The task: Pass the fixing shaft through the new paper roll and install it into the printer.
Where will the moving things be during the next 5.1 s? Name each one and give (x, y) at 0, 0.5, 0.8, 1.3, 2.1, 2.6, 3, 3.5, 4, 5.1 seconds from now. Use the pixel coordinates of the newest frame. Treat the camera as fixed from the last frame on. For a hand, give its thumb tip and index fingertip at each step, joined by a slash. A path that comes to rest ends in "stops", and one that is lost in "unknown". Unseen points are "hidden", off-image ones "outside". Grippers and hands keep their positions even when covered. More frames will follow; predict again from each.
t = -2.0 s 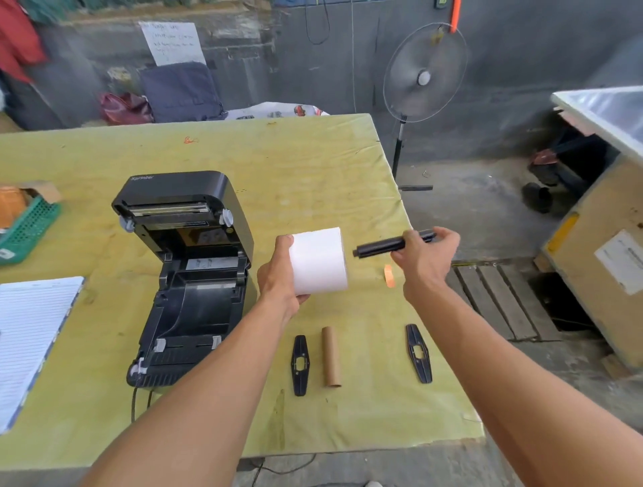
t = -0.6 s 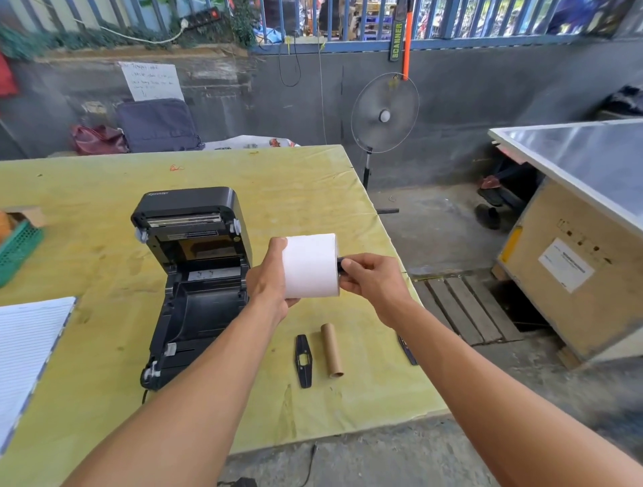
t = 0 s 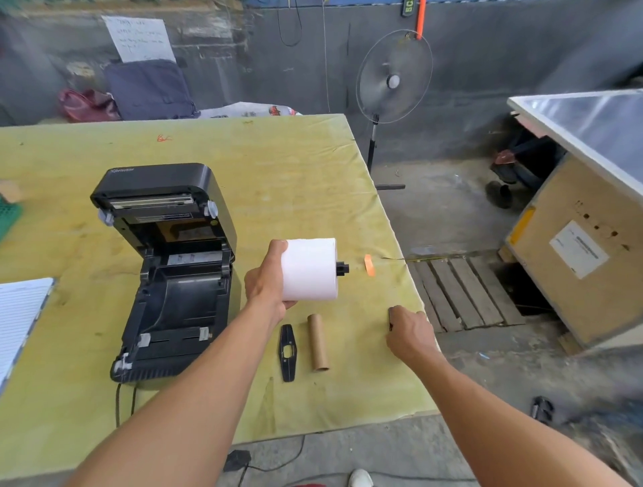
white paper roll: (308, 268) (322, 260) (323, 257) (318, 250) (327, 248) (344, 245) (349, 251) (333, 243) (328, 246) (248, 259)
black fixing shaft: (343, 268) (355, 260) (360, 257) hidden hidden (304, 242) (309, 250) (296, 245) (290, 248) hidden
black plastic end plate: (392, 319) (372, 272) (357, 257) (346, 250) (361, 229) (388, 233) (380, 229) (370, 223) (367, 223) (295, 231)
black plastic end plate: (287, 352) (287, 352) (287, 352) (287, 352) (287, 352) (287, 352) (287, 341) (289, 243) (284, 246) hidden
left hand: (288, 244)/(290, 257) (303, 235)/(301, 250) (305, 230)/(303, 244) (298, 224)/(295, 239) (307, 221)/(308, 237) (276, 276)/(273, 287) (288, 338)/(275, 328) (287, 236)/(286, 228) (282, 255)/(282, 236) (210, 269)/(210, 255)
right hand: (406, 331)/(399, 326) (367, 276)/(370, 262) (360, 267)/(356, 243) (353, 247)/(350, 250) (339, 217)/(347, 243) (358, 222)/(369, 240) (360, 228)/(371, 246) (343, 220)/(356, 241) (337, 221)/(349, 241) (281, 257)/(283, 259)

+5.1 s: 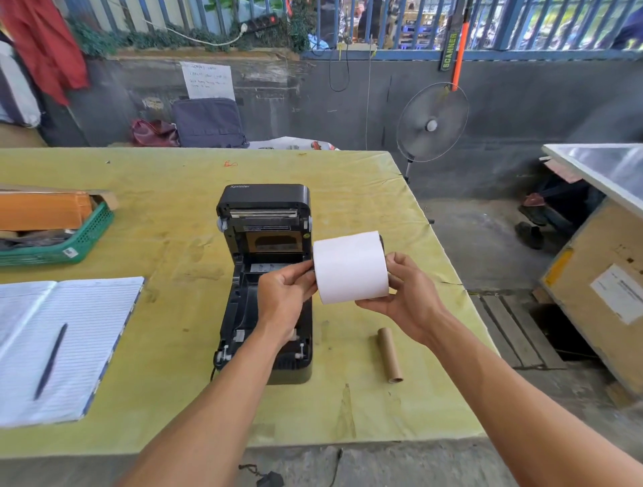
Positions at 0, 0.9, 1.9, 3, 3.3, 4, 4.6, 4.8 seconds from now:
white paper roll: (350, 267) (270, 275) (272, 277) (264, 284) (266, 285) (265, 283) (266, 288) (268, 292)
left hand: (316, 274)/(313, 262) (238, 280)/(241, 274) (253, 271)/(254, 277) (246, 289)/(221, 300) (243, 288)/(228, 306) (247, 282)/(221, 292) (245, 291)/(225, 304) (248, 293)/(246, 302)
right hand: (381, 268)/(383, 269) (304, 261)/(298, 271) (280, 272)/(299, 274) (280, 285)/(295, 274) (280, 286)/(295, 273) (283, 284)/(296, 273) (284, 292)/(298, 280) (287, 295)/(299, 284)

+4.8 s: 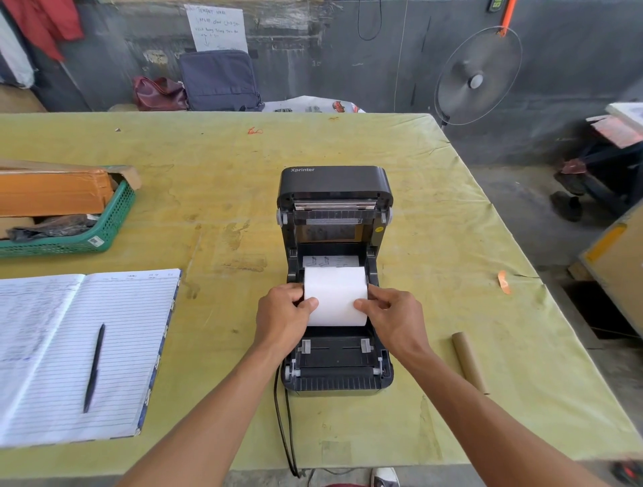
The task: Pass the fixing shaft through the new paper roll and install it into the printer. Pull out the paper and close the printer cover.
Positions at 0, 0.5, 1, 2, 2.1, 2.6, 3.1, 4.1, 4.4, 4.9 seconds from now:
left hand: (313, 298)/(311, 308) (319, 308)/(322, 261) (312, 326)/(321, 299) (305, 330)/(321, 326) (302, 332)/(321, 328) (312, 343)/(325, 340) (323, 351)/(326, 343) (325, 374)/(323, 337) (319, 360)/(320, 329) (324, 388)/(324, 350)
right hand: (358, 300)/(367, 284) (352, 308)/(350, 260) (364, 321)/(357, 301) (367, 339)/(373, 340) (367, 337)/(374, 339) (364, 349)/(364, 351) (359, 356)/(359, 355) (374, 358)/(347, 315) (372, 367)/(348, 315) (361, 364)/(342, 336)

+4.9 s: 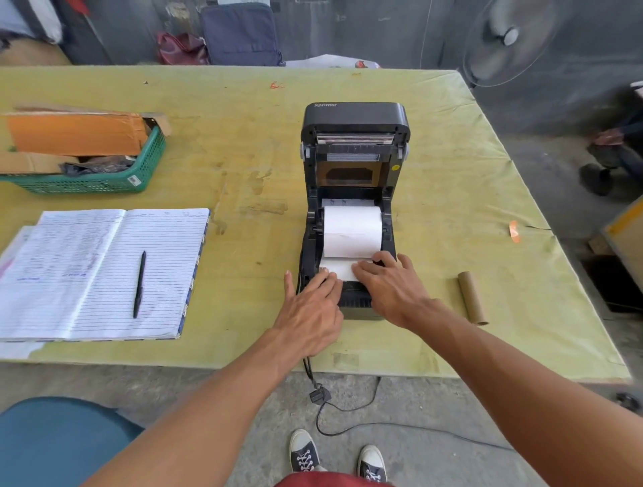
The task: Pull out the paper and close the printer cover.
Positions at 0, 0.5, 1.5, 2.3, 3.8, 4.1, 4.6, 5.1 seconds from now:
left hand: (338, 302)/(339, 275) (306, 272)/(323, 263) (331, 274)/(333, 264) (333, 276)/(332, 279) (320, 297)/(323, 292) (315, 310)/(318, 313) (317, 324)/(320, 324) (327, 345)/(319, 333)
right hand: (372, 288)/(356, 265) (378, 292)/(358, 278) (359, 276)/(361, 280) (363, 280)/(367, 288) (385, 300)/(371, 297) (383, 308)/(374, 306) (380, 318)/(376, 312) (381, 333)/(382, 331)

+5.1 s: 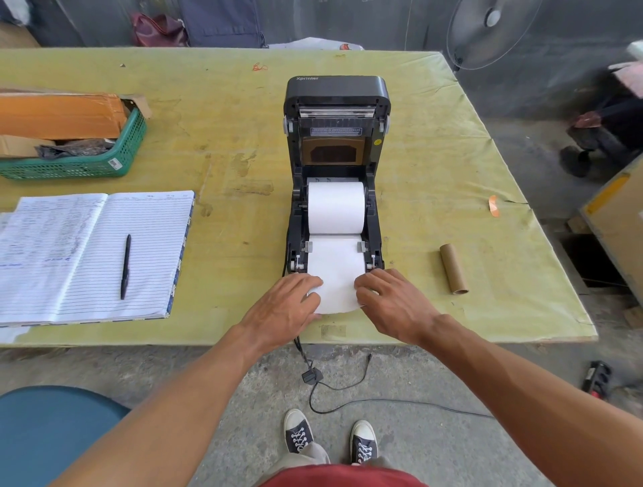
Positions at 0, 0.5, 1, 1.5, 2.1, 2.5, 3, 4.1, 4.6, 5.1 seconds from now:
black printer cover: (337, 120) (337, 120) (337, 120) (337, 120) (337, 120) (337, 120) (337, 111) (336, 222) stops
left hand: (314, 316)/(306, 305) (326, 300)/(321, 295) (310, 283)/(316, 280) (309, 282)/(317, 280) (322, 278)/(321, 279) (306, 133)/(291, 116) (317, 91)/(304, 126) (294, 248)/(276, 273) (296, 259)/(282, 265) (298, 256)/(280, 259)
right hand: (366, 303)/(367, 300) (357, 316)/(365, 312) (359, 279)/(362, 269) (358, 283)/(361, 272) (362, 267)/(364, 272) (384, 147)/(387, 134) (365, 99)/(374, 115) (385, 244)/(384, 269) (376, 253)/(381, 258) (378, 253)/(385, 268)

